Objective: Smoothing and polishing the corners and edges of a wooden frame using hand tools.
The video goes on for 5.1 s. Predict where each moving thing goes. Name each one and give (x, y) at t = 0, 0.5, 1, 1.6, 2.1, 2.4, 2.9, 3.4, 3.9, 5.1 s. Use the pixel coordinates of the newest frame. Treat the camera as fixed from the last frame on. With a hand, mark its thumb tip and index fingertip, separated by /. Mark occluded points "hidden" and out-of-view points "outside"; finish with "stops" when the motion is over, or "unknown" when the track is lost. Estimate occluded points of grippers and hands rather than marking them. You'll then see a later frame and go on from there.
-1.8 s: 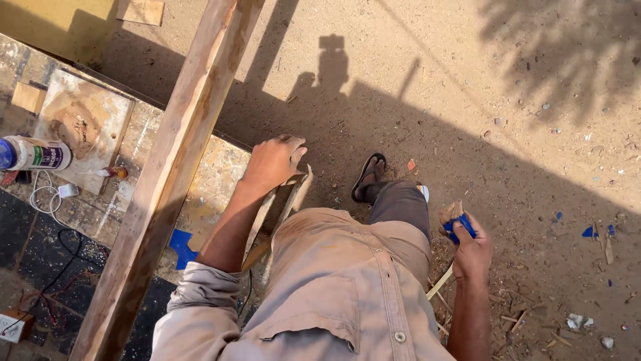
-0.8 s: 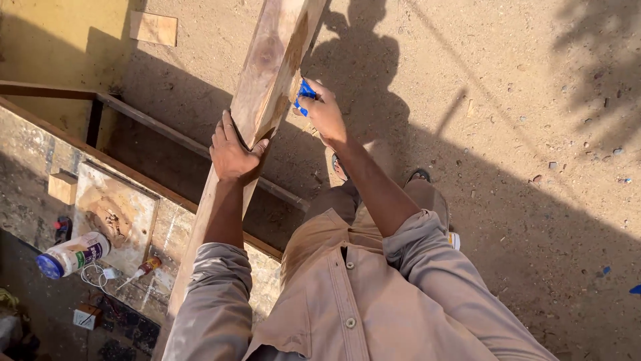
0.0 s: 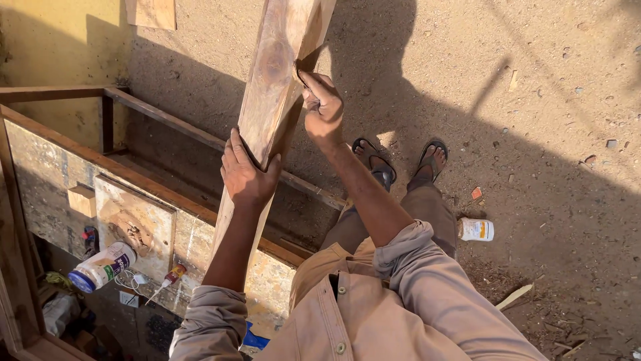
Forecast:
blue plastic putty scraper: (301, 76) (294, 104) (278, 95) (272, 140) (252, 152) (248, 163) (257, 184) (285, 109) (257, 159) (285, 110)
left hand: (277, 158)/(229, 128) (278, 157)/(230, 128) (276, 157)/(228, 130) (220, 156)/(213, 151) (201, 163)/(201, 155) (199, 162)/(208, 152) (190, 164)/(202, 151) (196, 165)/(208, 160) (202, 160)/(214, 160) (210, 153)/(215, 150)
right hand: (309, 90)/(304, 72) (302, 119)/(296, 102) (293, 115)/(279, 96) (289, 145)/(272, 133) (274, 152)/(254, 147) (268, 166)/(244, 161) (276, 180)/(260, 182) (291, 98)/(291, 117) (278, 153)/(260, 162) (289, 93)/(289, 118)

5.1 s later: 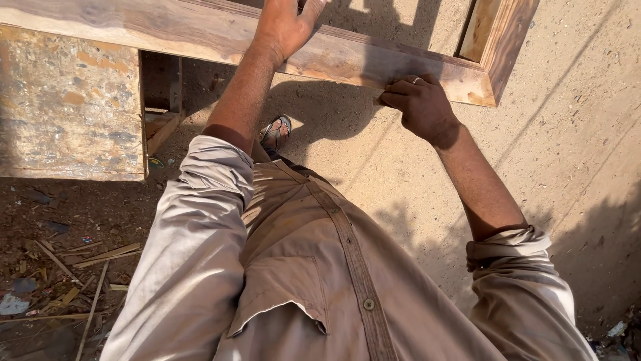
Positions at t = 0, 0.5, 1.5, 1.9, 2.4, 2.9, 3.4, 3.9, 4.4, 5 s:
blue plastic putty scraper: (385, 97) (385, 113) (236, 46) (242, 50) (281, 64) (323, 80) (343, 73) (242, 51) (199, 52) (268, 129)
left hand: (321, 2)/outside (320, 9)/(312, 15) outside outside outside outside outside outside outside (107, 124)/(72, 80)
right hand: (403, 102)/(379, 103) (385, 115)/(392, 105) (253, 82)/(239, 47) (257, 85)/(246, 55) (296, 90)/(282, 63) (326, 96)/(317, 78) (349, 76)/(346, 67) (241, 76)/(246, 60) (207, 76)/(194, 55) (262, 133)/(262, 125)

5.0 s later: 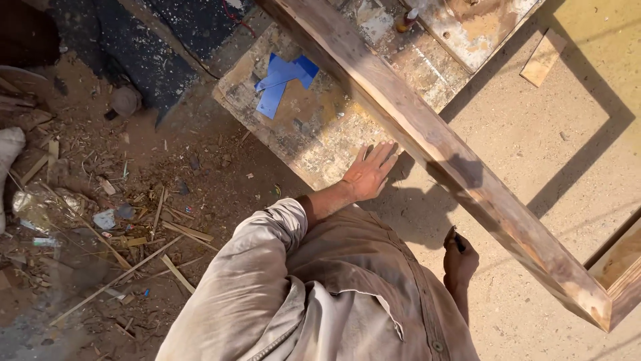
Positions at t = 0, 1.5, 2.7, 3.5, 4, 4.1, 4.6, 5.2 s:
blue plastic putty scraper: (457, 241) (399, 351) outside outside outside outside outside outside
left hand: (386, 181)/(396, 153) (300, 220)/(298, 203) (614, 309)/(620, 283) (631, 292)/outside (608, 301)/(614, 268) (599, 296)/(607, 266) (625, 300)/(634, 274) outside
right hand: (451, 241)/(451, 235) (400, 355)/(397, 347) outside outside outside outside outside outside

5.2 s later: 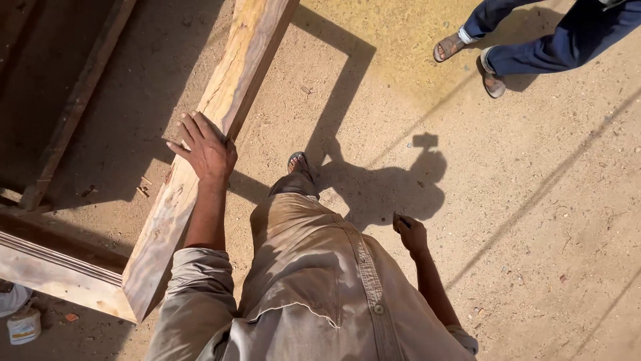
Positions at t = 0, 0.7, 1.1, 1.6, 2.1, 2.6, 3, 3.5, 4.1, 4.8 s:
blue plastic putty scraper: (401, 221) (365, 5) outside outside outside outside outside outside outside outside
left hand: (230, 147)/(193, 116) outside outside outside stops
right hand: (400, 221)/(397, 220) (363, 8)/outside outside outside outside outside outside outside outside outside

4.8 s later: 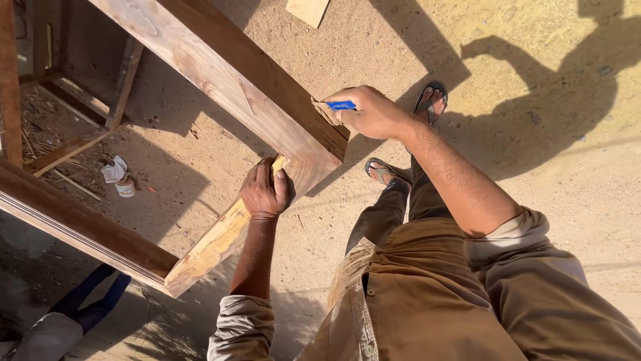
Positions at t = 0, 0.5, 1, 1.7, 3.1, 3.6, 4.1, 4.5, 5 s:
blue plastic putty scraper: (335, 106) (330, 132) (334, 133) outside outside outside outside outside outside
left hand: (280, 167)/(273, 156) (279, 167)/(270, 155) (279, 167)/(271, 158) (276, 163)/(271, 161) (216, 22)/(227, 33) unknown
right hand: (339, 120)/(326, 116) (343, 133)/(325, 125) (350, 132)/(334, 132) (345, 8)/outside outside outside outside outside outside

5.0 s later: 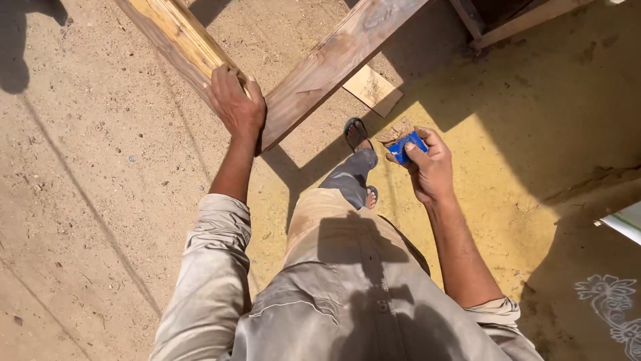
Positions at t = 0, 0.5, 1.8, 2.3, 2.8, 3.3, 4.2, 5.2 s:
blue plastic putty scraper: (405, 144) (316, 170) (284, 129) (276, 138) (327, 89) (325, 89) (340, 83) (343, 63)
left hand: (254, 80)/(240, 74) (269, 86)/(252, 71) (260, 85)/(249, 80) (260, 86)/(248, 82) (259, 89)/(249, 84) (258, 89)/(247, 86) (257, 86)/(246, 82) (261, 87)/(250, 86)
right hand: (409, 142)/(407, 129) (318, 172)/(319, 157) (286, 140)/(282, 128) (280, 151)/(276, 140) (323, 106)/(326, 92) (332, 107)/(325, 90) (342, 83)/(343, 76) (346, 77)/(344, 62)

